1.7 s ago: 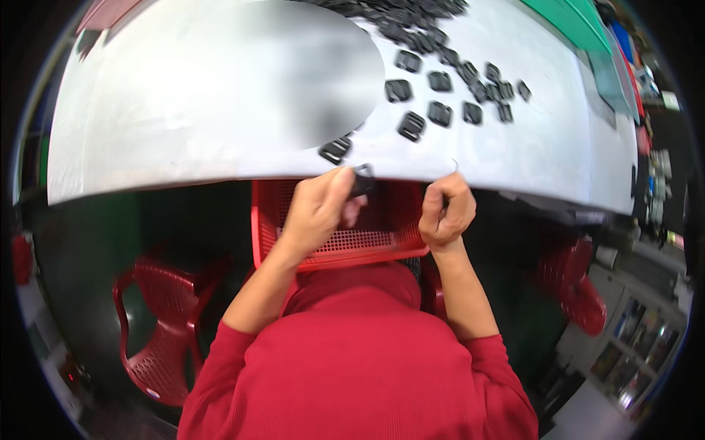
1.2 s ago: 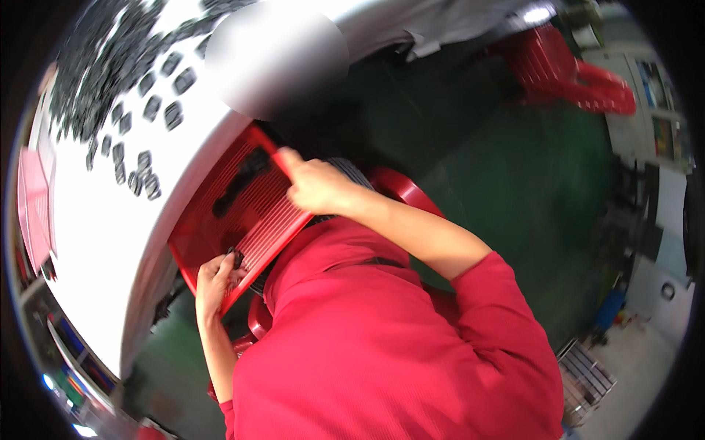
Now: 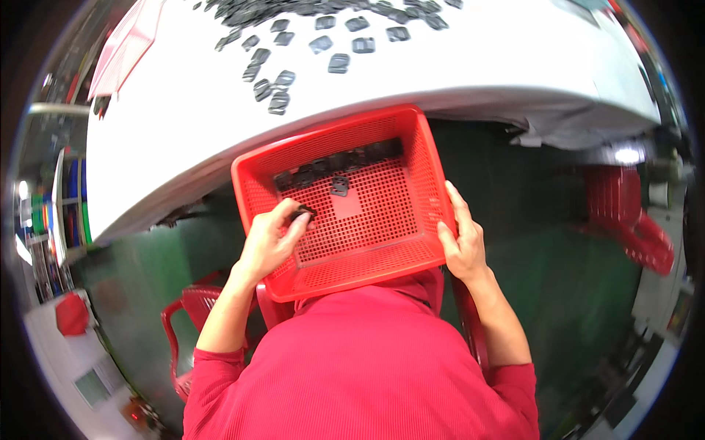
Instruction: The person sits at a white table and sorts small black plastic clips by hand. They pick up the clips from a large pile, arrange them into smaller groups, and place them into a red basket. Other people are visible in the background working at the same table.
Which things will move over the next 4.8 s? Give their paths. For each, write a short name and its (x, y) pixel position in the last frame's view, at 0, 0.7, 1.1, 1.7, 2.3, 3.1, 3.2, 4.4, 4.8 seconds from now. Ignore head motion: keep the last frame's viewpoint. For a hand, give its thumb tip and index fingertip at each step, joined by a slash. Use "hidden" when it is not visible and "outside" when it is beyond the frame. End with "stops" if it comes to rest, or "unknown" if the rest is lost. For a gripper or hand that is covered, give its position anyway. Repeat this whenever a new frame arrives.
black plastic clip: (302, 214) (309, 215) (314, 218) (307, 93) hidden hidden hidden hidden hidden
black plastic clip: hidden hidden hidden hidden hidden hidden hidden (289, 49) (278, 83)
left hand: (305, 217)/(304, 214) (312, 222)/(309, 216) (315, 224)/(313, 216) (298, 80)/(297, 60) (298, 54)/(294, 30) (267, 77)/(272, 59) (267, 69)/(272, 50) (289, 61)/(288, 47) (271, 54)/(274, 40)
right hand: (445, 224)/(450, 183) (436, 190)/(450, 143) (439, 193)/(448, 148) (349, 78)/(353, 50) (307, 62)/(315, 32) (327, 23)/(327, 3) (327, 13)/outside (317, 35)/(314, 25) (300, 35)/(300, 28)

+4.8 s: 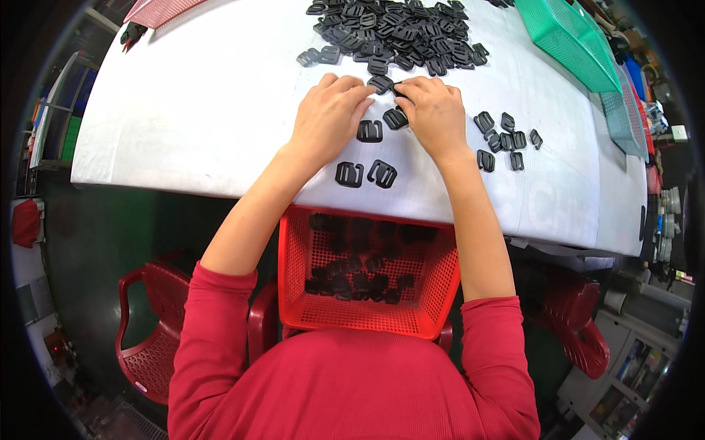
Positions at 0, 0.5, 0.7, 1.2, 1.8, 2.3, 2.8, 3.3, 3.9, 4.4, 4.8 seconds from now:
black plastic clip: (381, 174) (381, 174) (381, 174) (381, 174) (381, 174) (381, 174) (375, 189) hidden hidden hidden hidden
black plastic clip: (395, 118) (395, 118) (392, 147) (395, 152) (395, 152) (395, 152) hidden hidden hidden hidden hidden
black plastic clip: (380, 84) (367, 109) (367, 109) (367, 109) (367, 109) (367, 109) hidden hidden hidden hidden hidden
black plastic clip: (400, 90) (414, 89) (421, 94) (421, 94) (421, 94) (421, 94) hidden hidden hidden hidden hidden
black plastic clip: hidden hidden hidden hidden hidden hidden hidden hidden (398, 148) (382, 167) (382, 167)
black plastic clip: hidden hidden hidden hidden hidden hidden hidden hidden (417, 119) (423, 127) (436, 140)
left hand: (364, 106)/(374, 92) (373, 78)/(382, 67) (378, 77)/(381, 66) (361, 66)/(365, 57) (376, 71)/(376, 59) (371, 75)/(375, 70) (427, 180)/(439, 168) (403, 186)/(416, 177) (394, 155)/(403, 135) (384, 118)/(398, 104) (388, 118)/(399, 109)
right hand: (398, 99)/(400, 89) (413, 105)/(412, 95) (407, 141)/(409, 127) (423, 111)/(432, 88) (435, 105)/(431, 91) (432, 107)/(431, 90) (533, 132)/(538, 122) (426, 101)/(433, 85) (429, 162)/(435, 152) (426, 139)/(427, 126) (414, 90)/(408, 75)

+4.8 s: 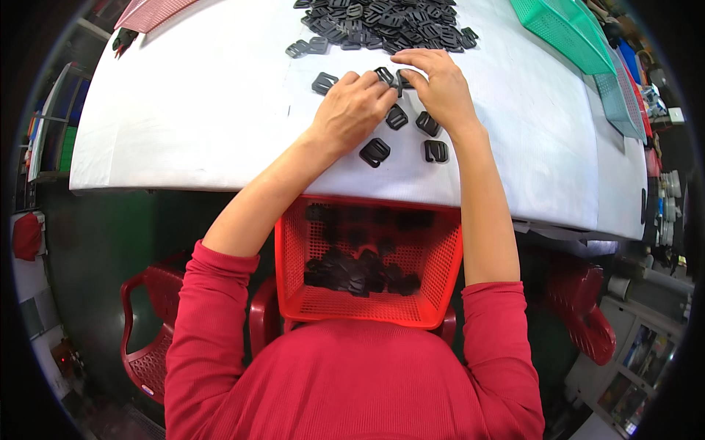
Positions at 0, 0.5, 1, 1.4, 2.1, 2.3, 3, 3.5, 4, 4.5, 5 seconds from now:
black plastic clip: (374, 152) (374, 152) (383, 167) hidden hidden hidden hidden hidden hidden hidden hidden
left hand: (379, 105)/(389, 95) (328, 86)/(329, 73) (377, 161)/(381, 120) (359, 153)/(371, 120) (387, 112)/(376, 65) (374, 132)/(378, 98) (356, 159)/(359, 145) (345, 124)/(351, 105) (379, 141)/(384, 126) (368, 106)/(368, 96) (373, 86)/(369, 74)
right hand: (403, 76)/(397, 61) (396, 71)/(394, 63) (392, 164)/(394, 123) (463, 106)/(462, 84) (387, 77)/(387, 58) (386, 119)/(388, 96) (393, 137)/(396, 110) (403, 147)/(405, 122) (404, 142)/(406, 122) (414, 85)/(412, 69) (404, 68)/(402, 56)

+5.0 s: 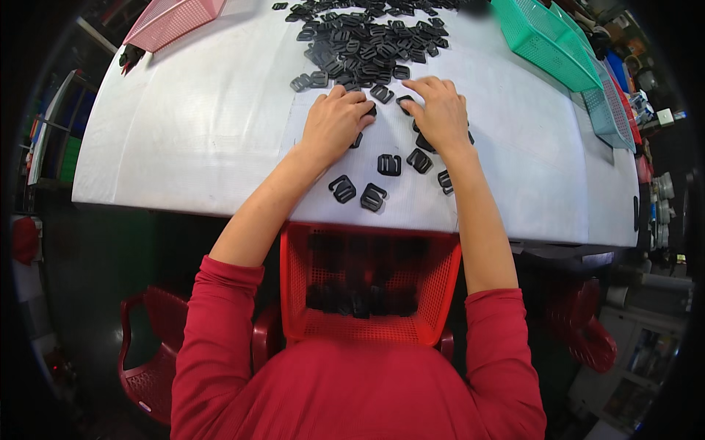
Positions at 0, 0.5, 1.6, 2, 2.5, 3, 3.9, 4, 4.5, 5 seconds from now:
black plastic clip: (389, 165) (390, 164) (407, 158) stops
black plastic clip: hidden hidden hidden hidden hidden hidden (467, 180) (472, 174) (489, 167) (489, 167)
left hand: (371, 119)/(368, 107) (348, 165)/(352, 145) (414, 122)/(414, 116) (437, 119)/(442, 109) (452, 155)/(453, 147) (420, 135)/(410, 128) (334, 178)/(343, 164) (338, 178)/(348, 164) (323, 173)/(331, 158) (337, 158)/(351, 137)
right hand: (400, 101)/(398, 89) (401, 170)/(397, 155) (412, 155)/(409, 149) (459, 123)/(457, 114) (465, 143)/(462, 128) (448, 155)/(450, 143) (463, 194)/(470, 178) (470, 187)/(475, 173) (458, 187)/(467, 171) (432, 174)/(443, 152)

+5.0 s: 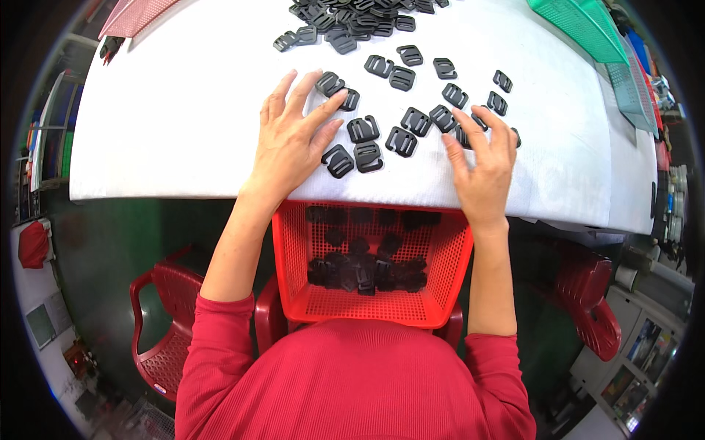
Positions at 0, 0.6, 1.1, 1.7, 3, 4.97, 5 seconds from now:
black plastic clip: hidden hidden hidden hidden (347, 129) (317, 120) (317, 120)
left hand: (332, 123)/(347, 98) (358, 114)/(356, 66) (403, 117)/(399, 79) (294, 22)/(281, 11) (344, 137)/(348, 113) (308, 75)/(309, 53) (301, 85)/(304, 62)
right hand: (444, 140)/(457, 115) (498, 104)/(521, 88) (410, 110)/(415, 81) (406, 147)/(429, 98) (399, 119)/(401, 100) (399, 154)/(399, 133) (410, 155)/(411, 133)

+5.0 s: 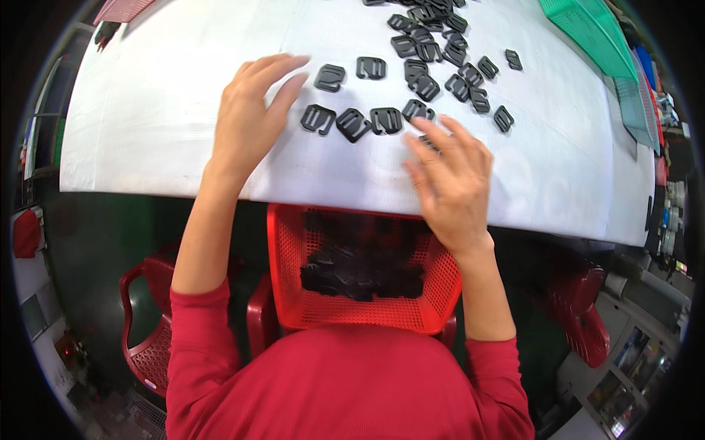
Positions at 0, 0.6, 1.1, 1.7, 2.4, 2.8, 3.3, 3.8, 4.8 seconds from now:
black plastic clip: (317, 119) (319, 118) (333, 75) (333, 75) (333, 75) (333, 75) hidden hidden hidden
black plastic clip: (513, 59) (513, 59) (513, 59) (513, 59) (514, 58) (507, 74) (513, 75) (513, 75) hidden
black plastic clip: hidden hidden hidden (482, 164) (482, 164) (482, 164) (482, 164) (482, 164) (465, 167)
left hand: (302, 80)/(306, 54) (318, 129)/(323, 111) (446, 96)/(455, 78) (457, 92)/(469, 76) (455, 68)/(458, 52) (468, 64)/(471, 52) (385, 50)/(392, 36) (399, 44)/(399, 31) (404, 58)/(409, 30)
right hand: (416, 162)/(419, 138) (427, 137)/(444, 100) (474, 109)/(478, 93) (499, 122)/(499, 107) (507, 63)/(509, 50) (507, 70)/(507, 60) (434, 65)/(432, 50) (438, 58)/(435, 44) (417, 70)/(429, 46)

